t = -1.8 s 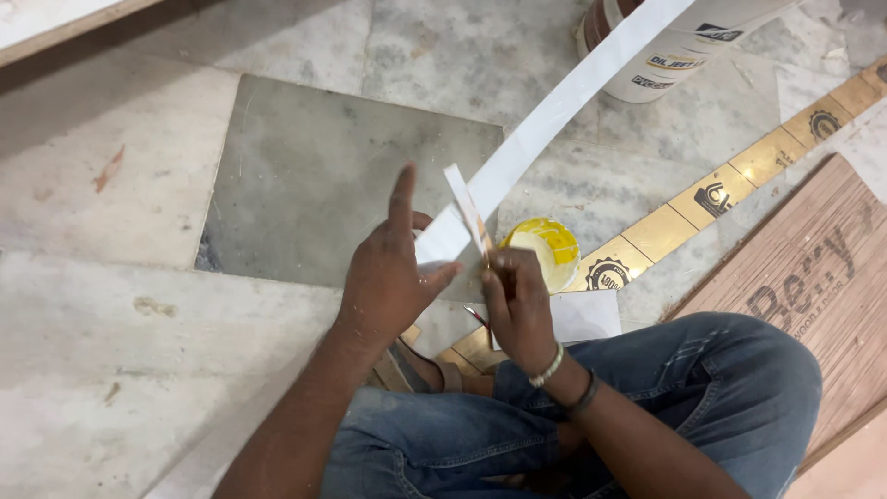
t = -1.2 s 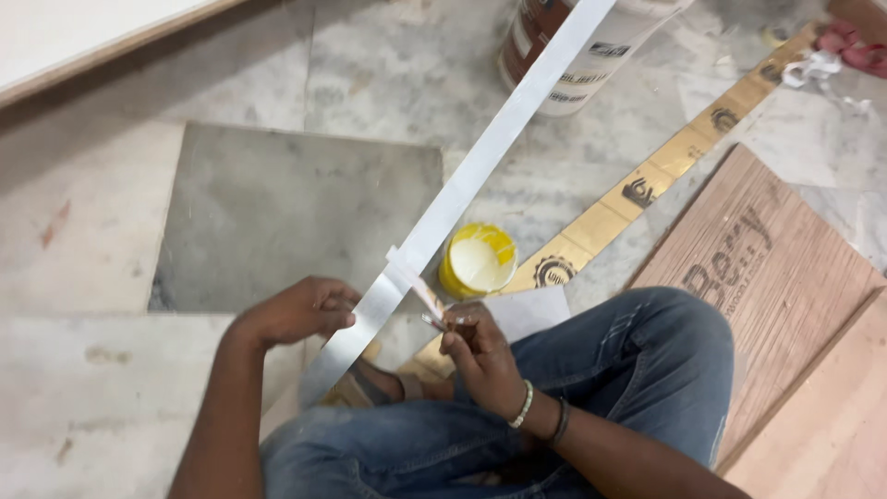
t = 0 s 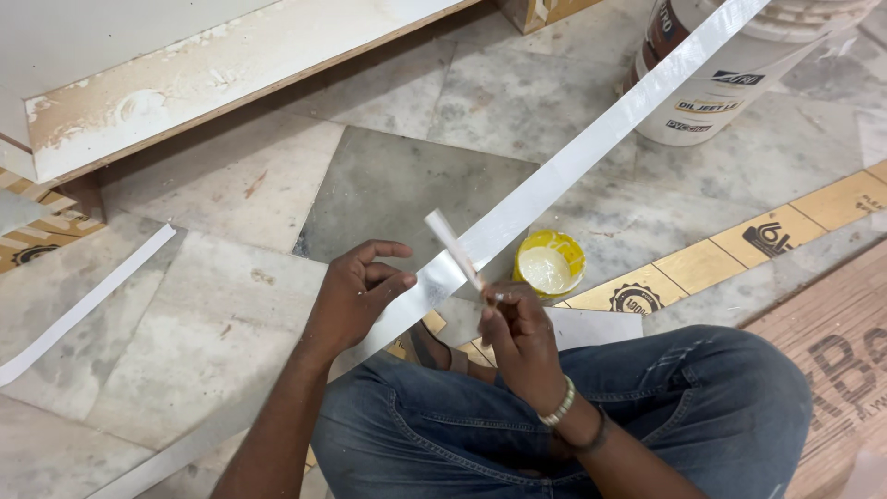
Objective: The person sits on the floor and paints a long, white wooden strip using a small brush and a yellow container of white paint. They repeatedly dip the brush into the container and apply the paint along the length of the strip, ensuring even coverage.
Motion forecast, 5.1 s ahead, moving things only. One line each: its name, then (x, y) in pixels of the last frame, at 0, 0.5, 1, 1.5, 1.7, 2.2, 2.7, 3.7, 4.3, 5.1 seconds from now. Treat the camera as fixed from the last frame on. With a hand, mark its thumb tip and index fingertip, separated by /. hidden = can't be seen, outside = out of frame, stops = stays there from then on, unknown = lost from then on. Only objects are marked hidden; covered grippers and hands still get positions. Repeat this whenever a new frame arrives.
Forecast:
long white strip: (450, 270) (445, 261) (425, 276) (428, 272) (432, 269) (433, 265) (452, 270) (399, 227) (369, 210) (392, 298)
small flat white applicator stick: (456, 251) (507, 264) (439, 245) (495, 260) (458, 259) (451, 272) (435, 235) (390, 186) (335, 161) (455, 284)
left hand: (413, 278)/(409, 254) (408, 271)/(403, 244) (408, 292)/(405, 242) (369, 234)/(398, 235) (349, 224)/(381, 226) (319, 226)/(370, 223) (392, 184)/(443, 196) outside outside/(174, 480) (272, 444)/(255, 391)
right hand: (488, 310)/(491, 299) (527, 324)/(528, 314) (457, 307)/(461, 294) (513, 325)/(517, 315) (476, 313)/(478, 301) (471, 323)/(476, 315) (460, 304)/(465, 299) (412, 244)/(418, 244) (386, 240)/(390, 232) (505, 325)/(498, 318)

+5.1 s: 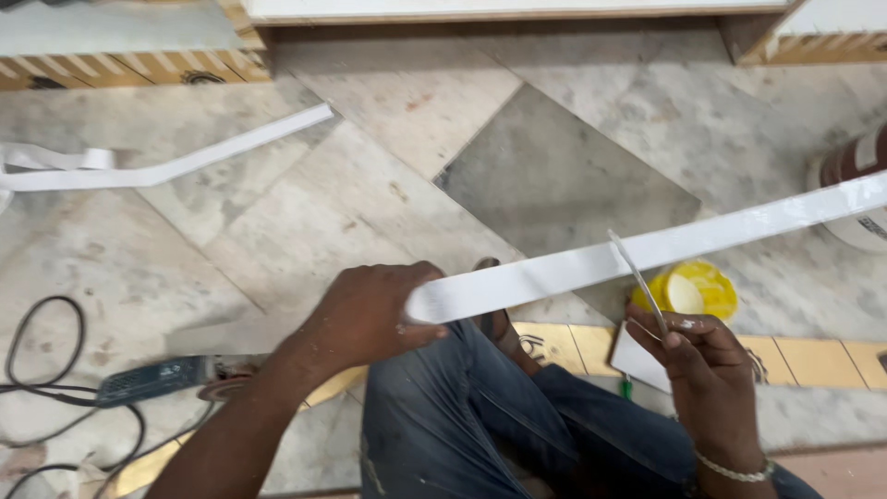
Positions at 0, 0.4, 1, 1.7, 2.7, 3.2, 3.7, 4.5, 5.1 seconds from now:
long white strip: (589, 265) (598, 271) (615, 261) (653, 262) (658, 246) (663, 244) (660, 245) (656, 247) (627, 273)
small flat white applicator stick: (638, 279) (838, 280) (858, 277) (716, 297) (714, 311) (717, 295) (712, 291) (724, 307) (644, 296)
left hand: (441, 339)/(436, 288) (447, 363)/(439, 313) (492, 358)/(489, 302) (568, 331)/(571, 281) (555, 313)/(564, 253) (563, 304)/(565, 258) (562, 308)/(565, 258) (561, 307)/(565, 258) (578, 315)/(585, 270)
right hand: (673, 337)/(672, 328) (848, 329)/(841, 329) (870, 333)/(875, 327) (744, 304)/(745, 304) (731, 341)/(727, 341) (741, 323)/(710, 327) (738, 319)/(713, 324) (751, 317)/(703, 325) (660, 340)/(637, 339)

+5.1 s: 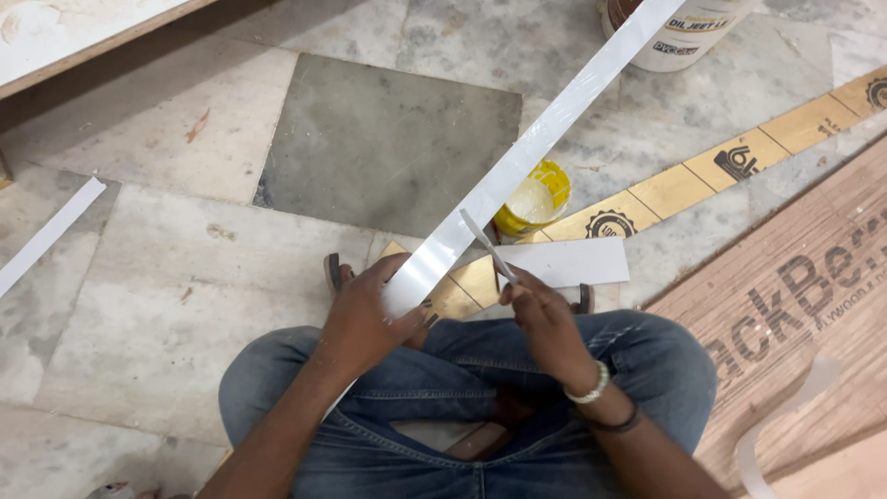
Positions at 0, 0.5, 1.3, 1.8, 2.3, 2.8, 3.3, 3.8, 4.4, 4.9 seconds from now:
long white strip: (450, 241) (441, 254) (431, 293) (426, 296) (436, 300) (428, 304) (422, 308) (420, 321) (428, 339) (408, 333)
small flat white applicator stick: (488, 245) (458, 293) (472, 317) (482, 296) (547, 251) (452, 263) (519, 282) (432, 290) (420, 349) (358, 363)
left hand: (421, 309)/(411, 257) (425, 329)/(414, 266) (390, 363)/(405, 321) (385, 350)/(399, 317) (384, 343)/(399, 324) (383, 338)/(399, 316) (379, 332)/(396, 318) (385, 332)/(403, 316) (373, 317)/(419, 321) (371, 465)/(352, 396)
right hand: (517, 283)/(501, 289) (482, 338)/(480, 311) (499, 336)/(485, 351) (507, 340)/(504, 311) (565, 297)/(565, 276) (481, 315)/(478, 299) (531, 325)/(530, 309) (462, 343)/(463, 322) (448, 414)/(441, 388) (406, 421)/(391, 394)

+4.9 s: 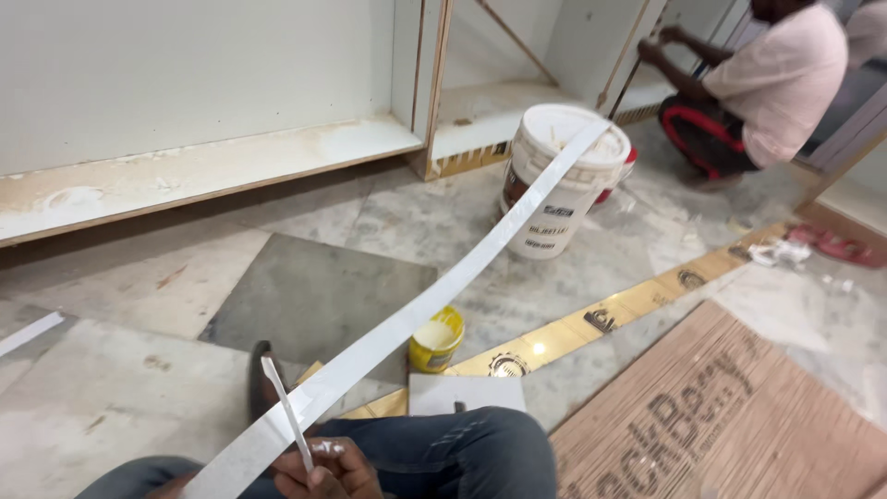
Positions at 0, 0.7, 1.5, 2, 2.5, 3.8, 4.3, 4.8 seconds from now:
long white strip: (333, 381) (337, 382) (350, 376) (335, 387) (357, 386) (320, 388) (329, 375) (337, 387)
small flat white applicator stick: (288, 412) (405, 358) (412, 385) (330, 390) (339, 394) (320, 379) (380, 356) (312, 399)
left hand: (283, 493)/(277, 442) (297, 454)/(284, 401) (316, 443)/(300, 392) (319, 439)/(303, 387) (330, 456)/(331, 390) (255, 483)/(249, 419) (244, 485)/(235, 424) (251, 496)/(245, 432)
right hand: (320, 467)/(311, 451) (422, 386)/(418, 381) (418, 421)/(414, 413) (356, 431)/(351, 427) (352, 446)/(353, 434) (334, 432)/(338, 421) (396, 388)/(395, 387) (329, 457)/(328, 450)

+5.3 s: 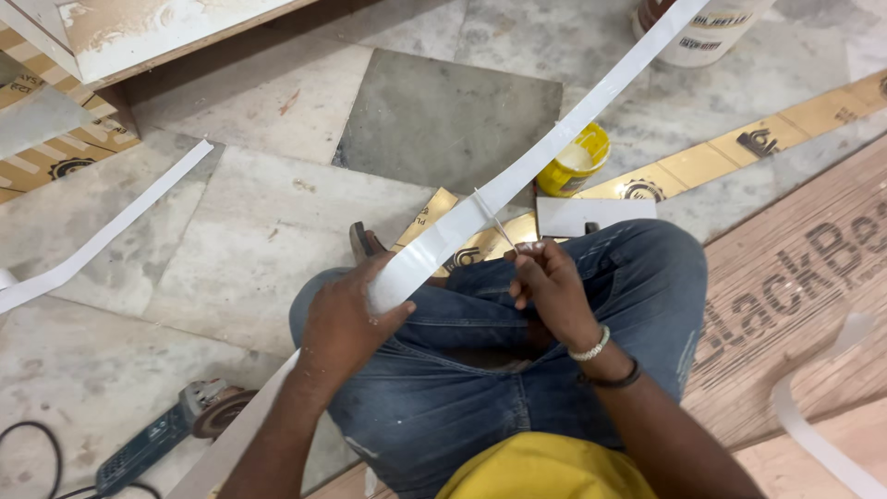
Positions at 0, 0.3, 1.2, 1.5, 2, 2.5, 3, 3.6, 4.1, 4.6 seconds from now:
long white strip: (464, 222) (468, 225) (478, 211) (452, 225) (445, 223) (437, 227) (435, 233) (463, 199) (499, 134) (371, 188)
small flat white applicator stick: (496, 223) (433, 249) (408, 232) (466, 253) (376, 264) (431, 250) (374, 300) (737, 80) outside (459, 118)
left hand: (411, 309)/(393, 254) (418, 314)/(400, 254) (380, 340)/(350, 278) (358, 339)/(333, 286) (365, 332)/(337, 278) (362, 328)/(313, 252) (358, 322)/(267, 230) (265, 353)/(240, 305) (346, 234)/(301, 191) (376, 254)/(319, 178)
right hand: (519, 255)/(512, 255) (463, 298)/(460, 288) (434, 286)/(429, 277) (476, 272)/(474, 267) (411, 308)/(410, 297) (453, 293)/(453, 286) (413, 345)/(410, 325) (718, 111)/(730, 102) (659, 21)/(666, 12) (452, 167)/(452, 151)

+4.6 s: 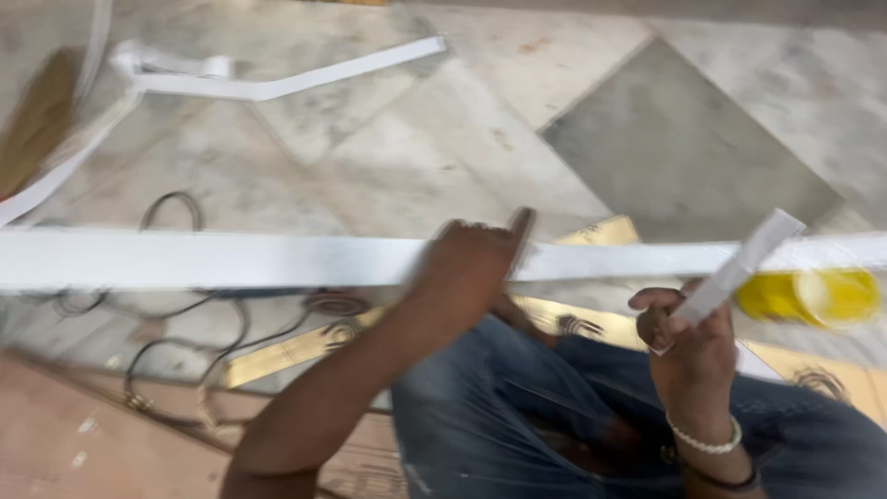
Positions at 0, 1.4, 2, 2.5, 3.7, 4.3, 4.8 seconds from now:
long white strip: (568, 262) (633, 60) (622, 137) (614, 194) (682, 382) (703, 277) (648, 285)
small flat white applicator stick: (735, 272) hidden hidden (656, 145) (688, 297) outside outside
small yellow container: (811, 295) (811, 295) (811, 295) (811, 295) (811, 295) (839, 349) (825, 386)
left hand: (518, 327)/(526, 209) (265, 353)/(219, 326) (338, 437)/(309, 416) (377, 483)/(373, 448) (432, 344)/(425, 304) (476, 270)/(478, 234) (508, 285)/(512, 252)
right hand: (674, 313)/(688, 291) (639, 171)/(682, 93) unknown

